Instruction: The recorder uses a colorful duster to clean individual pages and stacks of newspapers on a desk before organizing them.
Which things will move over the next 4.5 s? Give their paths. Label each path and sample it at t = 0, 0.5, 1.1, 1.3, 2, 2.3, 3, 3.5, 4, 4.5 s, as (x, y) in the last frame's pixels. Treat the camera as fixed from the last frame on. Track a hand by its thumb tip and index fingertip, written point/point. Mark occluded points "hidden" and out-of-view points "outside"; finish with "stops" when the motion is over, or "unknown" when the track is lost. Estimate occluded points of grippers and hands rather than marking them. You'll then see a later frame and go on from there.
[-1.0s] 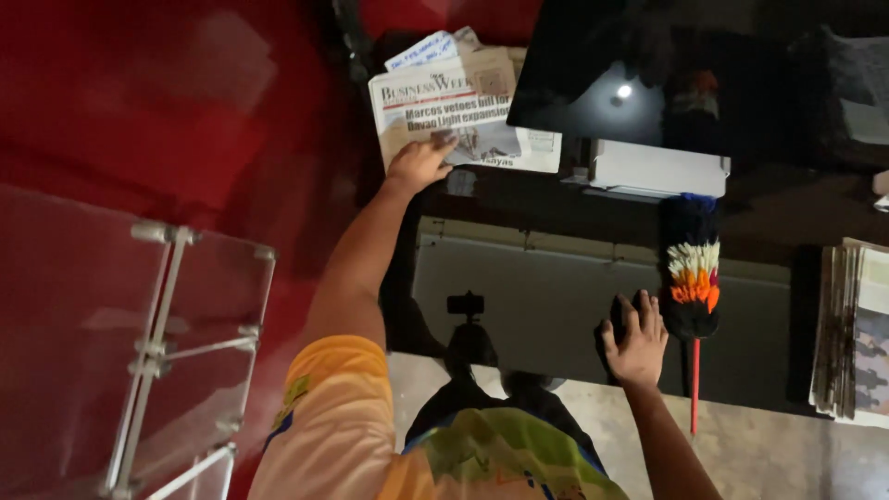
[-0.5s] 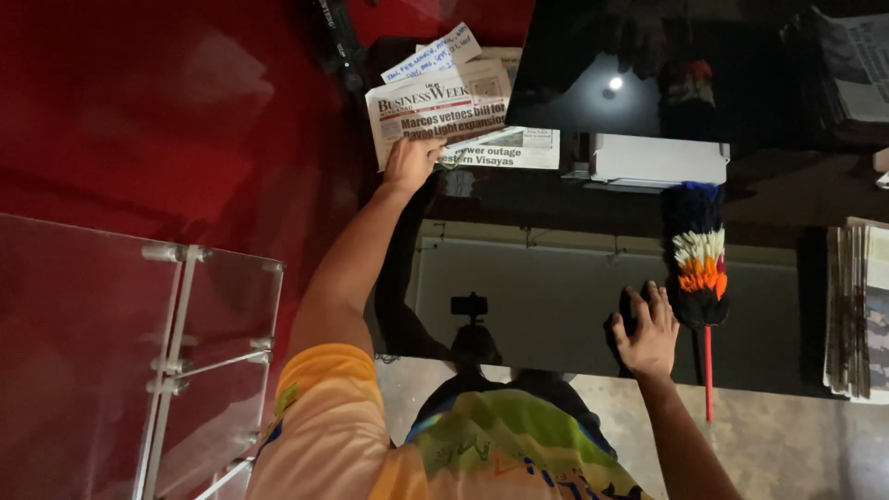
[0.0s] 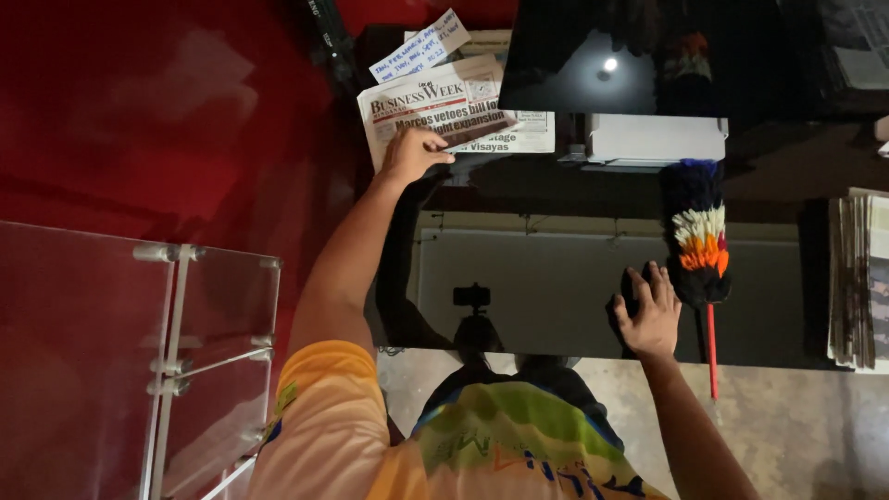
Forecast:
BusinessWeek newspaper with Marcos headline: (436, 111) (510, 209) (589, 290) (594, 287) (592, 281) (639, 308) (616, 299) (586, 292) (582, 285) (582, 285)
multicolored duster with red handle: (702, 247) (702, 247) (748, 264) (743, 290) (803, 280) (813, 290) (813, 290) (813, 290) (813, 290) (671, 302)
left hand: (449, 161)/(444, 148) (512, 260)/(500, 266) (581, 331)/(584, 285) (586, 326)/(587, 282) (532, 268)/(515, 255) (605, 322)/(604, 318) (518, 251)/(502, 226) (588, 330)/(578, 284) (604, 347)/(601, 300) (614, 362)/(607, 303)
right hand: (617, 297)/(632, 269) (625, 291)/(638, 264) (683, 300)/(704, 276) (726, 326)/(777, 299) (786, 338)/(832, 316) (699, 346)/(742, 307) (731, 277)/(732, 265) (634, 309)/(647, 273) (747, 318)/(779, 301) (688, 355)/(682, 339)

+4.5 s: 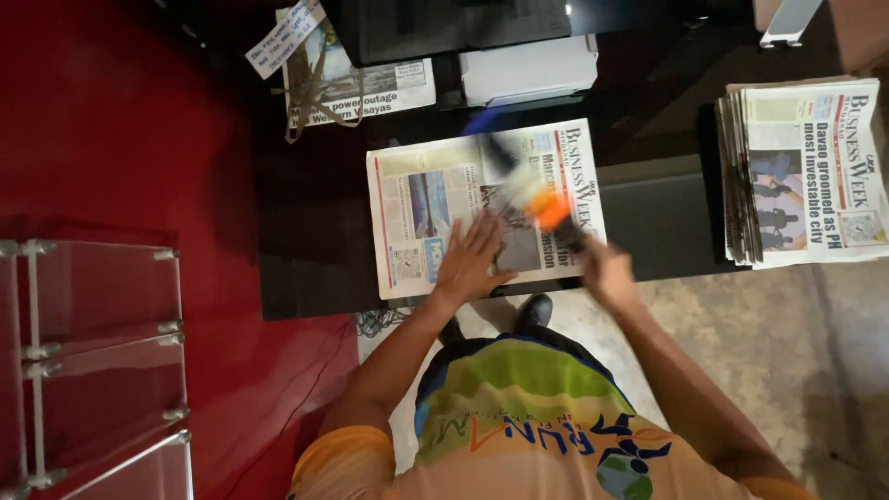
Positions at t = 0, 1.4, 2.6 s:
multicolored duster with red handle: (540, 200) (475, 248) (460, 231)
left hand: (515, 274)/(497, 219) (448, 256)/(432, 232) (410, 238)/(400, 215)
right hand: (589, 254)/(582, 240) (528, 296)/(516, 267) (516, 286)/(502, 265)

